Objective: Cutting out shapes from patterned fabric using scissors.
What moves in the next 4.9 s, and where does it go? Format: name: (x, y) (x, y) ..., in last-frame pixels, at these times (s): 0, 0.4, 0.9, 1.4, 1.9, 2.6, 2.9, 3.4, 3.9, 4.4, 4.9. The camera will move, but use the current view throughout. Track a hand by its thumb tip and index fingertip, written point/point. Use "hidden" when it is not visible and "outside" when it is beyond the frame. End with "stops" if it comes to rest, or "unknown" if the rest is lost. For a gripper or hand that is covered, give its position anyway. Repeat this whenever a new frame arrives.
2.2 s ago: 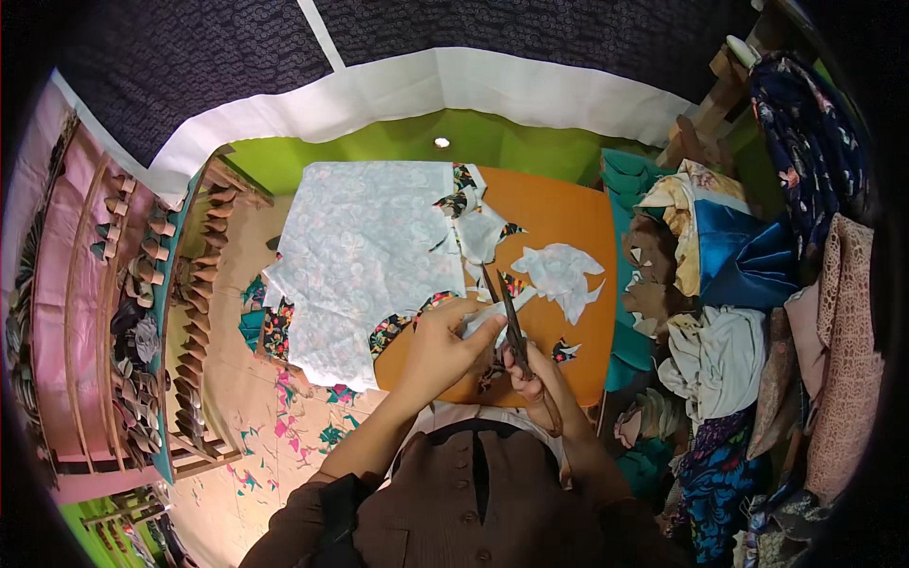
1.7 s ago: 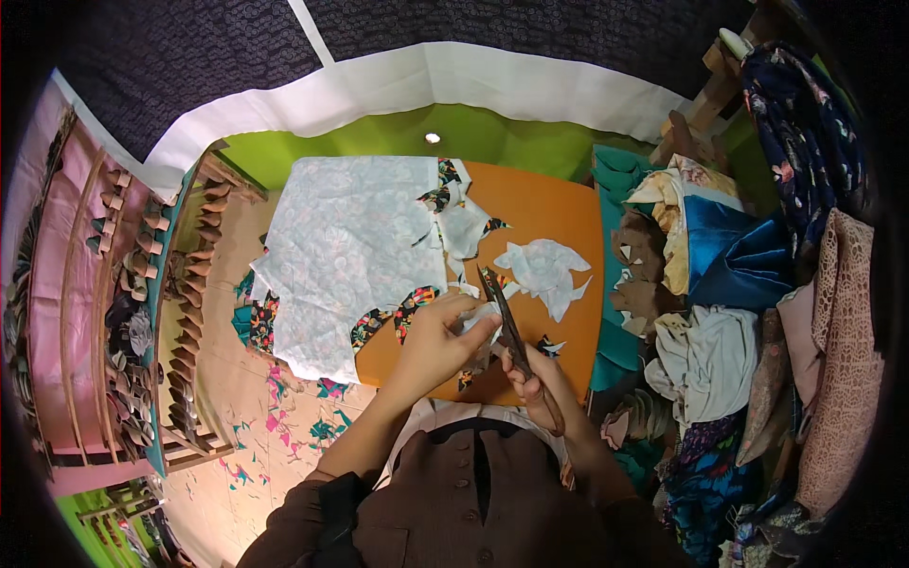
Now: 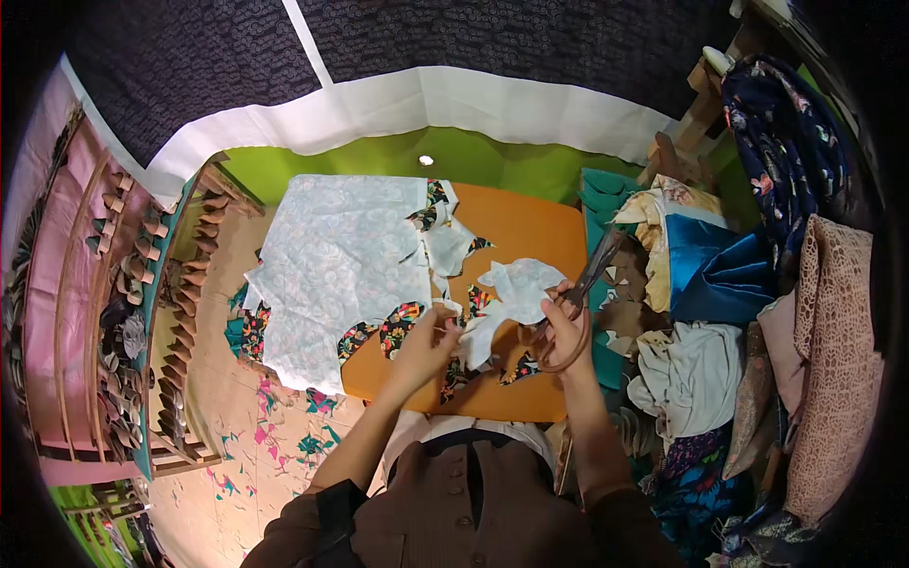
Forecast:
large metal scissors: (574, 300) (540, 322) (543, 329) (532, 341) (520, 360) stops
small white-backed floral fabric piece: (481, 334) (486, 318) (493, 306) (477, 293) (477, 289) (474, 289) (474, 289) (465, 284) (466, 282) (471, 286) (471, 295)
left hand: (469, 339)/(464, 343) (484, 324)/(498, 334) (496, 331)/(472, 299) (491, 322)/(451, 285) (494, 319)/(446, 277) (496, 322)/(446, 278) (499, 323)/(446, 275) (493, 323)/(444, 275) (498, 329)/(461, 283) (502, 338)/(474, 293) (489, 316)/(472, 300)
right hand: (543, 301)/(555, 288) (510, 319)/(525, 308) (511, 329)/(526, 323) (516, 350)/(512, 332) (532, 386)/(498, 364) (515, 384)/(500, 372) (506, 384)/(502, 372) (522, 385)/(505, 377) (532, 394)/(506, 374) (537, 381)/(507, 381) (528, 393)/(511, 381)

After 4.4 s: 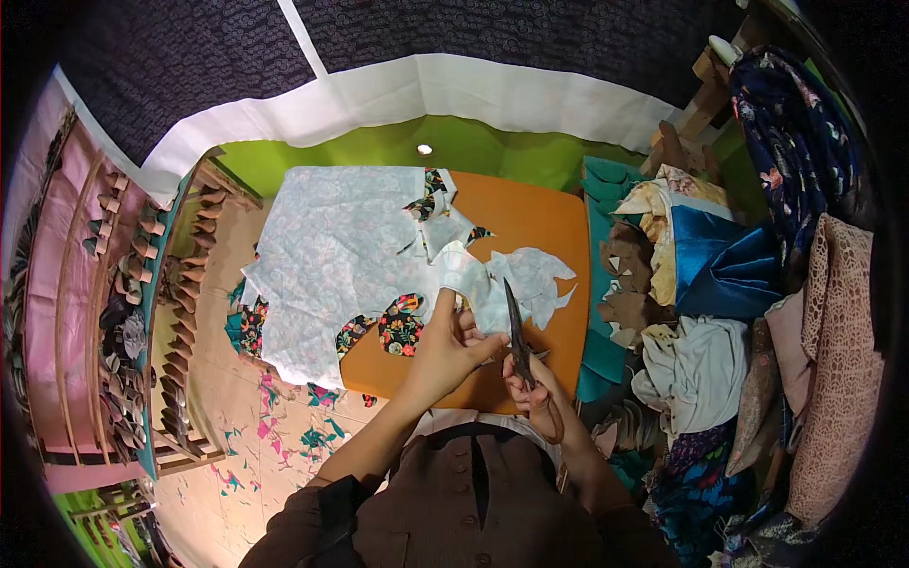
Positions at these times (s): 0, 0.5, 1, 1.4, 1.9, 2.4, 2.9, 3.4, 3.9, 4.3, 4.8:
large metal scissors: (520, 355) (518, 356) (519, 359) (523, 357) (520, 356) (520, 357) (523, 356) (526, 357) (528, 354) (548, 334) (549, 310)
small white-backed floral fabric piece: (470, 281) (471, 291) (479, 297) (486, 297) (485, 297) (489, 303) (488, 292) (489, 293) (487, 294) (493, 306) (486, 319)
left hand: (503, 335)/(473, 288) (489, 313)/(471, 296) (498, 320)/(489, 321) (501, 323)/(496, 317) (498, 312)/(494, 308) (498, 316)/(492, 323) (505, 320)/(492, 306) (511, 328)/(490, 295) (510, 329)/(485, 290) (512, 350)/(490, 311) (510, 345)/(505, 332)
right hand: (540, 381)/(509, 378) (531, 393)/(513, 378) (525, 375)/(508, 376) (533, 383)/(509, 379) (532, 385)/(509, 378) (534, 381)/(505, 379) (543, 381)/(509, 382) (539, 383)/(505, 368) (549, 383)/(510, 377) (548, 338)/(530, 336) (511, 329)/(523, 310)

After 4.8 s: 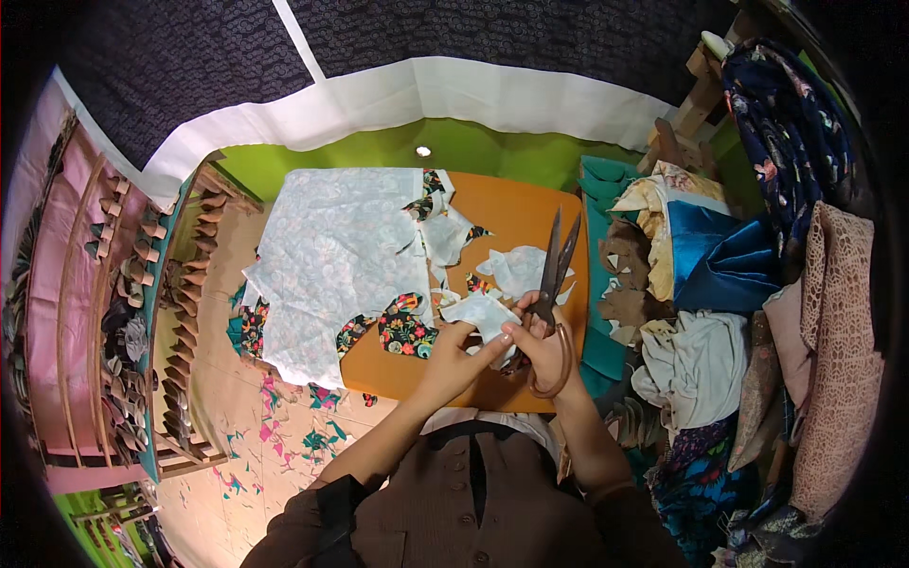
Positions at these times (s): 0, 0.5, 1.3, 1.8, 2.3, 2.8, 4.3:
large metal scissors: (545, 305) (525, 349) (514, 359) stops
left hand: (507, 340)/(502, 329) (490, 321)/(485, 318) (493, 323)/(487, 321) (492, 322)/(479, 325) (497, 325)/(480, 335) (499, 328)/(483, 338) (494, 325)/(478, 345)
right hand: (507, 325)/(520, 306) (527, 361)/(507, 344) (522, 384)/(499, 369) (534, 390)/(506, 374) (532, 387)/(509, 382) (537, 393)/(513, 380) (545, 390)/(508, 379)

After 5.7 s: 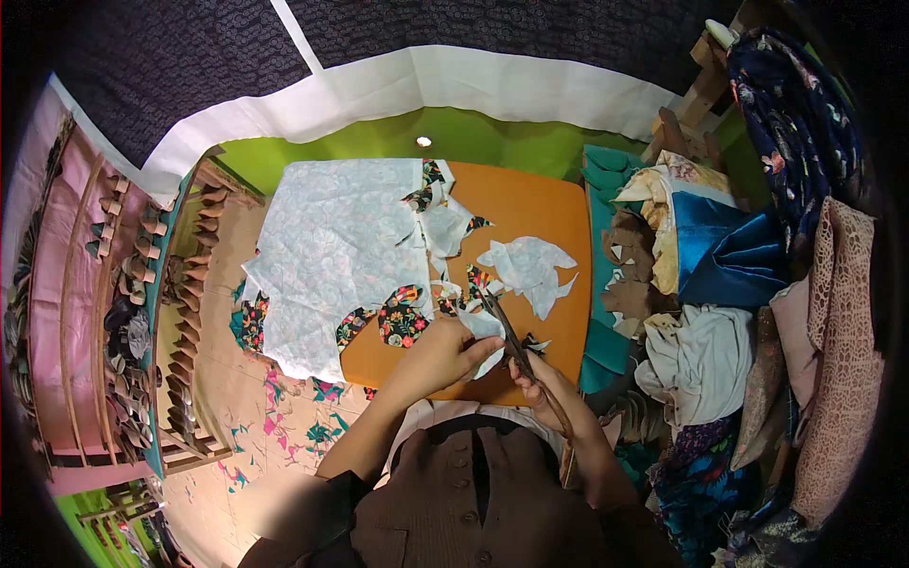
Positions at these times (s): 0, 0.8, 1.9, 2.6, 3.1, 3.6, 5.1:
large metal scissors: (517, 352) (534, 327) (518, 354) stops
small white-backed floral fabric piece: (484, 331) (500, 329) (488, 321) (486, 330) (487, 335) (492, 345) (496, 349)
left hand: (499, 341)/(464, 361) (510, 360)/(503, 318) (491, 319)/(477, 326) (485, 322)/(474, 328) (488, 328)/(479, 335) (495, 328)/(475, 342) (492, 313)/(488, 319)
right hand: (529, 388)/(515, 374) (514, 337)/(515, 339) (525, 384)/(507, 364) (513, 370)/(512, 371) (527, 364)/(505, 364) (537, 370)/(516, 372) (520, 376)/(511, 364)

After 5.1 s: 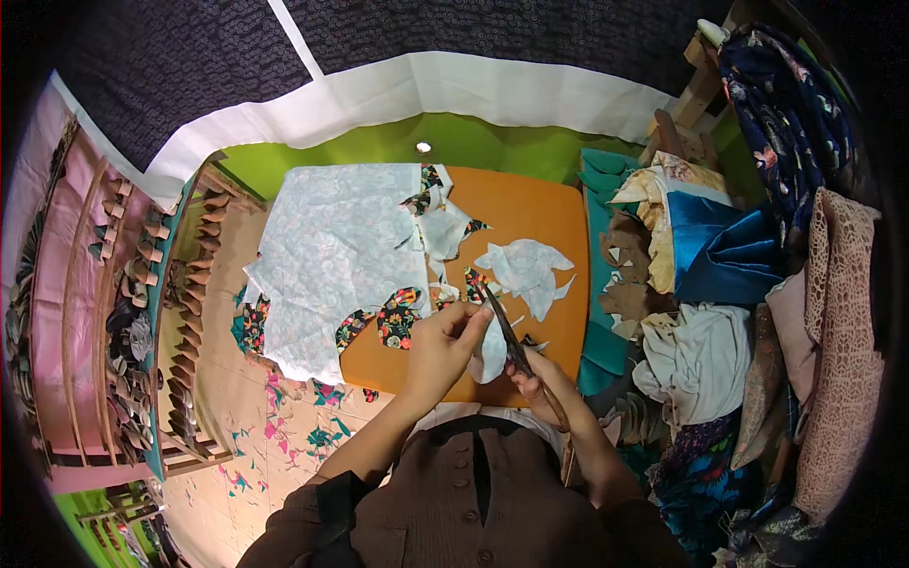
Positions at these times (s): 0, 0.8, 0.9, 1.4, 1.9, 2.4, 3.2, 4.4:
small white-backed floral fabric piece: (491, 348) (491, 355) (490, 356) (489, 363) (486, 364) (480, 367) (477, 372) (463, 329)
left hand: (487, 312)/(483, 319) (491, 322)/(486, 328) (488, 321)/(483, 326) (492, 329)/(488, 332) (490, 327)/(486, 333) (489, 329)/(482, 337) (487, 341)/(481, 344) (436, 303)/(445, 302)
right hand: (515, 375)/(507, 364) (514, 374)/(509, 365) (517, 374)/(513, 368) (528, 382)/(508, 365) (522, 379)/(511, 366) (519, 369)/(515, 375) (513, 374)/(517, 379) (508, 360)/(512, 336)

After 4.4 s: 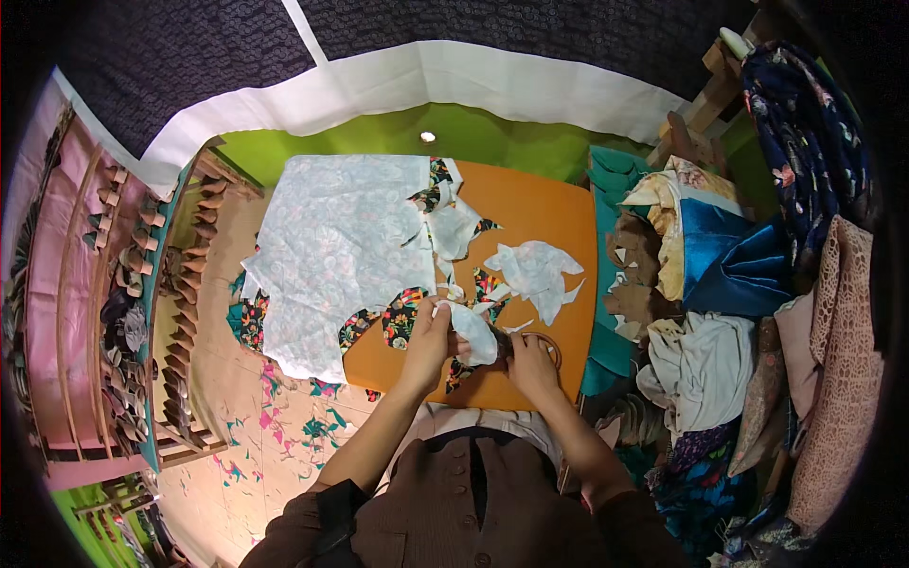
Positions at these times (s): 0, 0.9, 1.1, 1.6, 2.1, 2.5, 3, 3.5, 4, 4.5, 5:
large metal scissors: (517, 342) (515, 356) (515, 356) (506, 339) (507, 350) (507, 350) (507, 350) (507, 350) (514, 344) (507, 342) (505, 361)
small white-backed floral fabric piece: (472, 332) (529, 272) stops
curved white-backed floral fabric piece: (402, 317) (402, 317) (402, 317) (406, 315) (407, 335) (396, 322) (407, 312) (407, 325) (430, 313) (437, 301) (435, 301)
left hand: (444, 305)/(452, 304) (493, 264)/(495, 261) (490, 300)/(488, 289) (428, 358)/(433, 341) (373, 294)/(400, 298) (377, 312)/(398, 307) (383, 332)/(383, 290) (402, 314)/(412, 312) (425, 325)/(424, 321) (444, 321)/(433, 301) (465, 303)/(443, 287)
right hand: (511, 360)/(516, 336) (547, 292)/(552, 279) (558, 295)/(569, 282) (506, 340)/(505, 329) (429, 333)/(445, 302) (438, 322)/(452, 301) (426, 323)/(436, 283) (422, 331)/(436, 293) (504, 352)/(518, 323) (523, 371)/(533, 342) (491, 417)/(512, 343)

